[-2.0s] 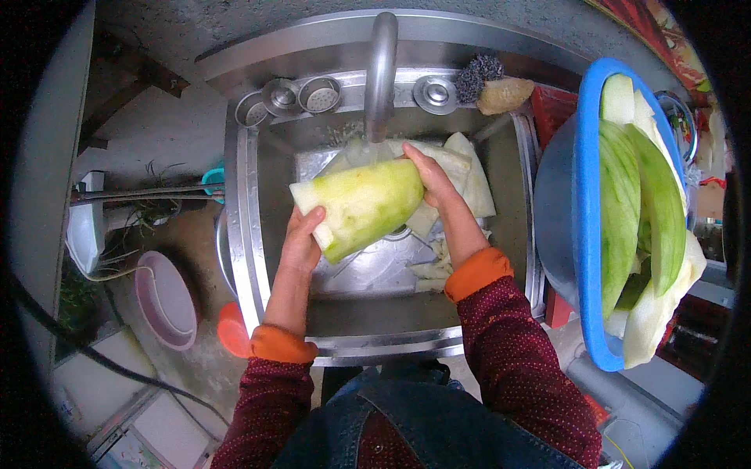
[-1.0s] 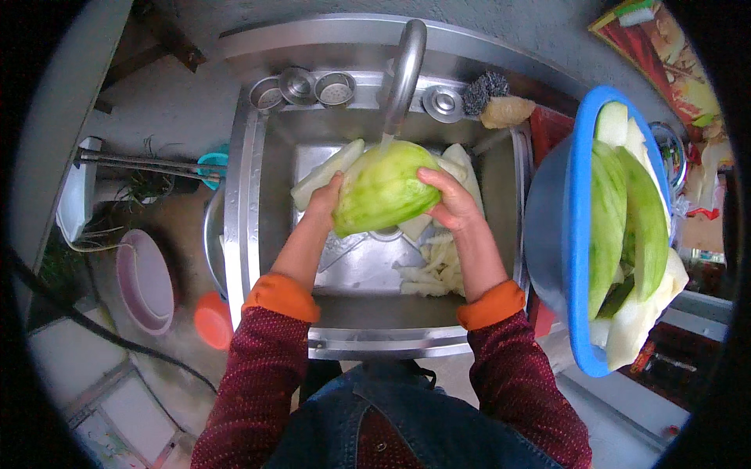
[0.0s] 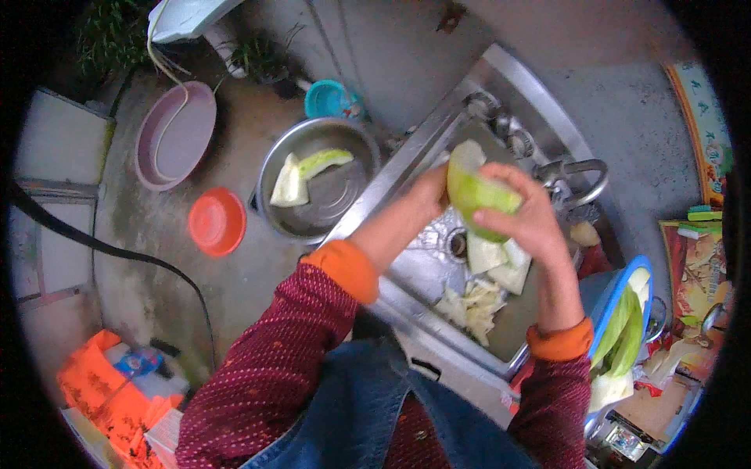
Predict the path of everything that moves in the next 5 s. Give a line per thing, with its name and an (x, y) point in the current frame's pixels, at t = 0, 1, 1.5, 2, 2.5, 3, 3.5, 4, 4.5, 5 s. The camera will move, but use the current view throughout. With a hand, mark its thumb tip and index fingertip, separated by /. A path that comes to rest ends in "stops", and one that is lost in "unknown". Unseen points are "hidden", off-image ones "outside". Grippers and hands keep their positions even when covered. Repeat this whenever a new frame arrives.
broad peeled winter melon piece: (479, 193) (274, 195) (295, 202) (267, 204) stops
large steel basin: (319, 179) (319, 179) (319, 179) (299, 175) (290, 176) (259, 187) (266, 192) (263, 184) stops
left hand: (456, 157)/(469, 161) (271, 209)/(277, 207) (262, 235)/(267, 235) (268, 205)/(266, 207) (254, 203)/(254, 203) (222, 224)/(223, 226) (225, 232)/(218, 239) (222, 192)/(221, 189) (264, 155)/(267, 148) (367, 200)/(370, 190)
right hand: (478, 212)/(485, 174) (307, 227)/(313, 208) (322, 235)/(323, 225) (384, 164)/(402, 147) (380, 152)/(390, 153) (338, 163)/(351, 162) (335, 172)/(353, 159) (285, 142)/(292, 135) (428, 233)/(435, 228) (426, 191)/(438, 204)

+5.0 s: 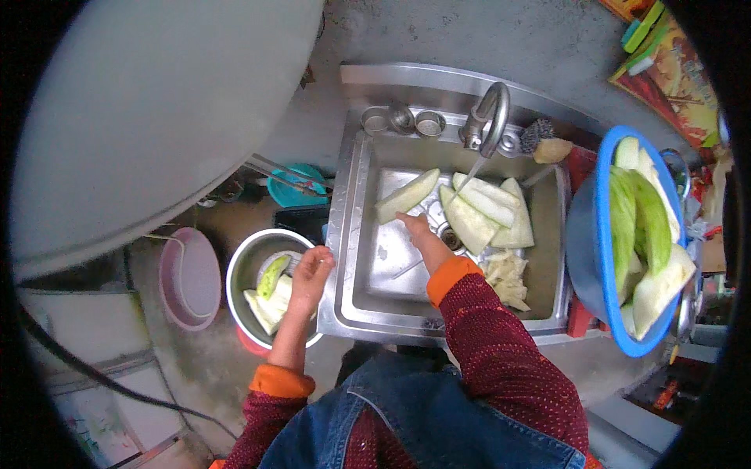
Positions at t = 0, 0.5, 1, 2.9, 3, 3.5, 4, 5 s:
narrow peeled winter melon slice: (407, 196) (410, 193) (396, 213) (465, 193) (462, 196) (455, 219) (452, 219) (440, 218)
left hand: (330, 261)/(329, 251) (336, 264)/(335, 257) (369, 256)/(367, 247) (414, 149)/(424, 157) (408, 158)/(418, 166) (453, 234)/(449, 215) (453, 243)/(446, 210) (448, 235)/(429, 215)
right hand: (396, 212)/(417, 214) (382, 200)/(416, 209) (393, 234)/(414, 225) (493, 208)/(475, 205) (493, 201)/(479, 198) (464, 181)/(456, 184) (450, 179)/(451, 187) (456, 216)/(447, 215)

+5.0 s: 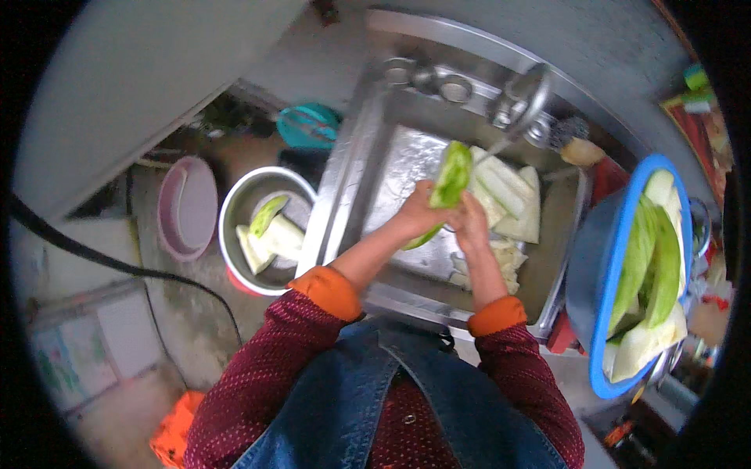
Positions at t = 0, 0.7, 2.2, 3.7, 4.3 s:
narrow peeled winter melon slice: (446, 191) (277, 247) (298, 199) stops
long pale winter melon slab: (499, 184) (499, 184) (471, 190) (457, 189) (468, 187)
left hand: (451, 212)/(436, 185) (272, 239)/(278, 237) (373, 184)/(376, 179) (463, 153)/(459, 155) (459, 137)/(487, 155)
right hand: (464, 192)/(455, 188) (452, 235)/(454, 228) (481, 212)/(495, 209) (455, 226)/(461, 211) (472, 225)/(456, 205)

